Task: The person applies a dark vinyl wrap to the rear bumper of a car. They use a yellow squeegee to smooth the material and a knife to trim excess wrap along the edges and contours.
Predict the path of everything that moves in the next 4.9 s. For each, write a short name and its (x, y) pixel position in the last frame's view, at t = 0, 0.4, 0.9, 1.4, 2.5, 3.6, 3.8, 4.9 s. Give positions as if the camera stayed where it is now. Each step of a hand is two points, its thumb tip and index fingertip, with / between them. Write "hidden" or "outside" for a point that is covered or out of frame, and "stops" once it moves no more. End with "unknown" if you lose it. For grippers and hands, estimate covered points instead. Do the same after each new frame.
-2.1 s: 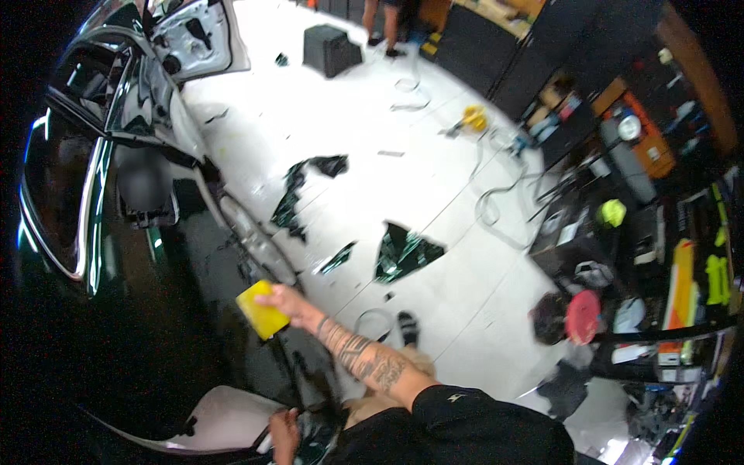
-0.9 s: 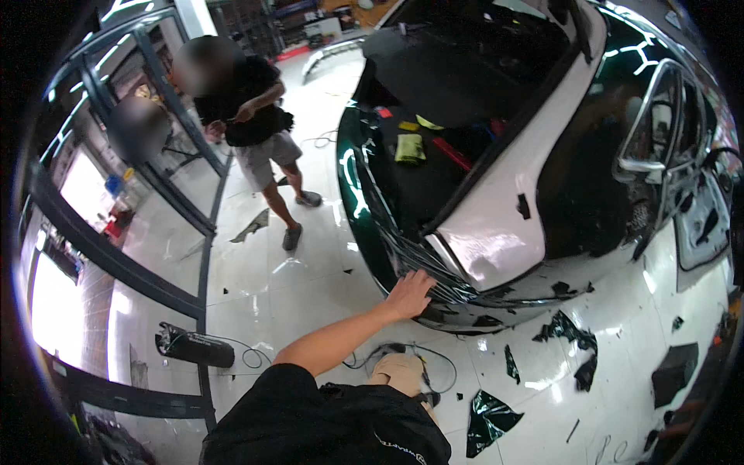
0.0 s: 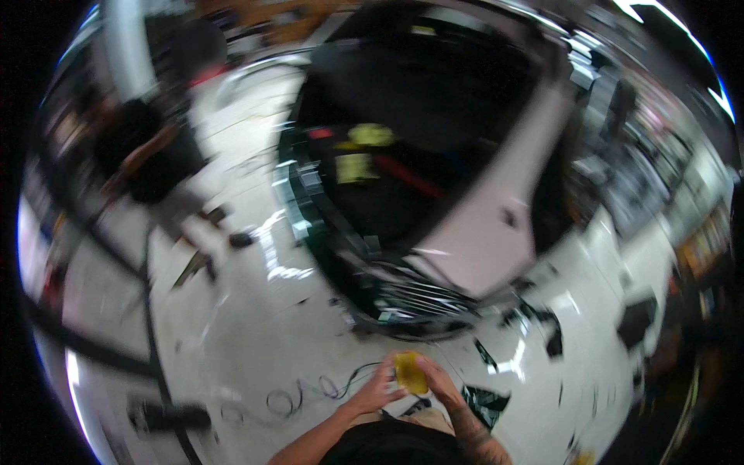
yellow squeegee: (409, 372) (340, 429) hidden hidden hidden hidden hidden hidden
left hand: (398, 394)/(388, 363) (352, 434)/(349, 426) outside (408, 455)/(409, 459) outside (425, 396)/(415, 412) (418, 394)/(408, 412) outside
right hand: (416, 364)/(406, 359) (411, 407)/(411, 388) (491, 414)/(491, 405) (521, 406)/(510, 396) (488, 403)/(486, 400) (442, 417)/(443, 405) (461, 404)/(467, 395) (518, 438)/(518, 436)

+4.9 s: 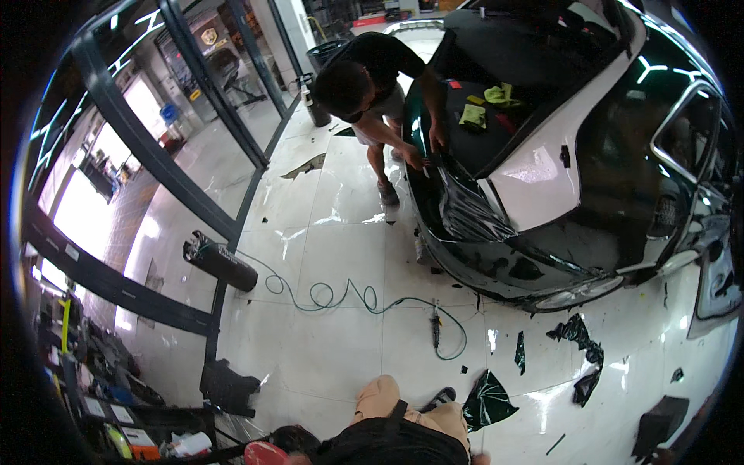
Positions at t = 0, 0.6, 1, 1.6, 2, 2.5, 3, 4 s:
left hand: (307, 440)/(306, 442) (282, 421)/(286, 425) (273, 417)/(276, 422) (269, 412)/(272, 416) (264, 411)/(265, 415) (343, 397)/(356, 400) (337, 407)/(340, 406) (354, 412)/(354, 410)
right hand: (477, 453)/(480, 452) outside outside outside outside (399, 433)/(391, 431) (407, 433)/(401, 432) (409, 428)/(403, 426)

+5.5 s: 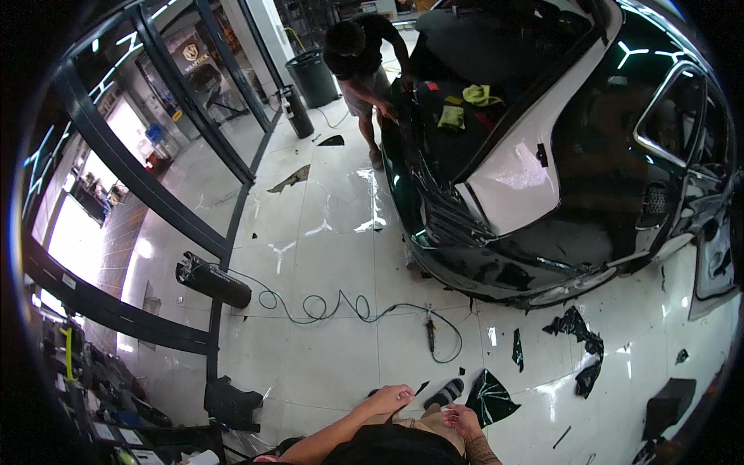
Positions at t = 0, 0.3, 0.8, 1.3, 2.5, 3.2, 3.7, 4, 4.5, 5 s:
yellow squeegee: hidden hidden hidden hidden hidden hidden hidden hidden (384, 361) (494, 305)
slim utility knife: hidden hidden hidden hidden (522, 326) (495, 363) (474, 388) hidden hidden hidden
left hand: (413, 399)/(411, 394) (427, 398)/(426, 394) (441, 333)/(442, 329) (517, 245)/(526, 241) (520, 249)/(530, 244) (387, 410)/(386, 409) (386, 397)/(383, 396) (386, 391)/(383, 388) (375, 355)/(370, 355) (490, 270)/(491, 265)
right hand: (455, 406)/(447, 408) (487, 371)/(479, 373) (482, 352)/(466, 349) (455, 380)/(455, 376) (526, 335)/(527, 329) (497, 378)/(501, 378) (490, 396)/(484, 392) (502, 400)/(491, 398) (476, 399)/(472, 396) (492, 303)/(495, 295)

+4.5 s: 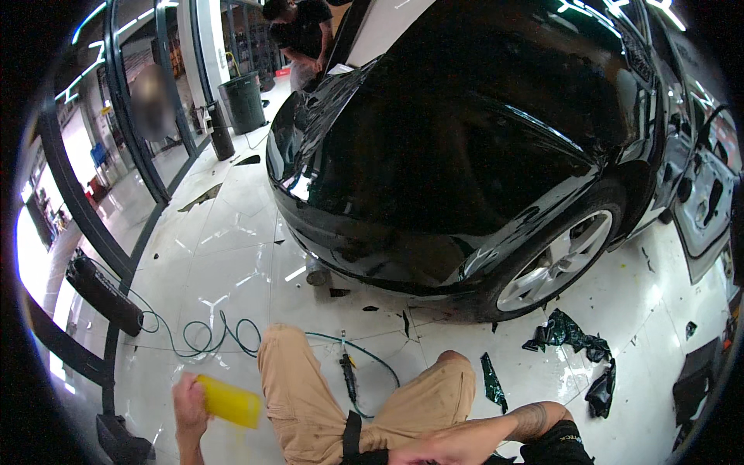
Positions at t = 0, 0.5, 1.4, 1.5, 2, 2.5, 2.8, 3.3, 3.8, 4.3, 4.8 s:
yellow squeegee: (228, 401) (429, 270) (536, 172) (547, 202) (540, 108) (431, 366) (428, 401) (417, 404) (423, 435) (412, 407) (426, 402)
left hand: (203, 384)/(208, 387) (383, 134)/(384, 125) (423, 78)/(421, 83) (431, 80)/(424, 73) (435, 86)/(426, 79) (450, 74)/(437, 44) (448, 75)/(442, 51) (431, 81)/(430, 56) (437, 72)/(435, 41) (444, 62)/(433, 25) (437, 63)/(427, 30)
right hand: outside (422, 264)/(426, 250) (520, 172)/(532, 158) (541, 196)/(555, 182) (540, 115)/(545, 88) (424, 371)/(427, 354) (415, 407)/(419, 393) (411, 414)/(415, 404) (414, 440)/(419, 430) (408, 414)/(413, 407) (418, 407)/(425, 406)

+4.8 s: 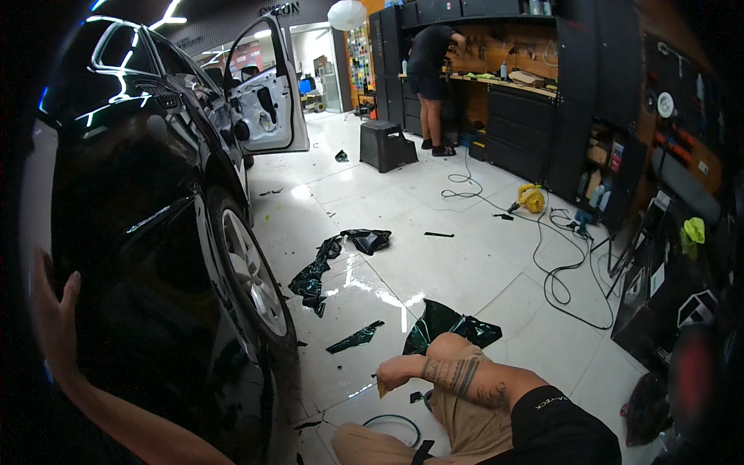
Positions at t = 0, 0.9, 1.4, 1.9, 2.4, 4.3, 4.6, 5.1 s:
yellow squeegee: (382, 387) (385, 391) (384, 390) (384, 387) (385, 380) (133, 242) (169, 391) (184, 405)
left hand: (65, 279)/(40, 255) (63, 269)/(35, 249) (67, 265)/(36, 246) (65, 263)/(37, 240) (78, 262)/(60, 260) unknown
right hand: (390, 391)/(387, 387) (390, 397)/(390, 393) (390, 397)/(387, 391) (391, 392)/(388, 389) (387, 383)/(378, 383) (146, 267)/(129, 237) (161, 413)/(141, 398) (191, 412)/(158, 397)

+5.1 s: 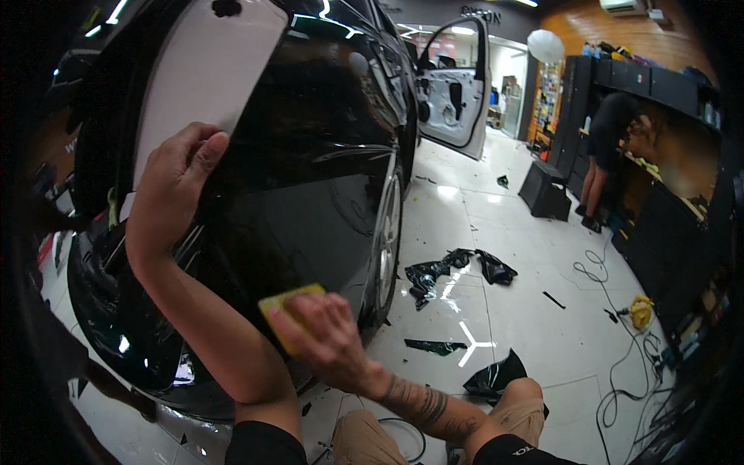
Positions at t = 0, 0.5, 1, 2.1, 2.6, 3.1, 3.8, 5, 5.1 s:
yellow squeegee: (293, 317) (472, 198) (515, 368) (357, 224) (360, 213) (353, 186) (368, 228) (415, 198) (418, 239)
left hand: (224, 130)/(218, 142) (229, 124)/(221, 129) (334, 126)/(324, 111) (324, 147)/(326, 140) (338, 167)/(324, 147) (335, 164)/(322, 145) (332, 152)/(327, 137) (404, 189)/(387, 152) (432, 270)/(413, 214)
right hand: (291, 326)/(274, 297) (467, 209)/(466, 195) (521, 374)/(512, 364) (354, 240)/(346, 222) (357, 225)/(350, 210) (351, 199)/(343, 180) (365, 232)/(356, 217) (421, 192)/(408, 182) (440, 231)/(399, 232)

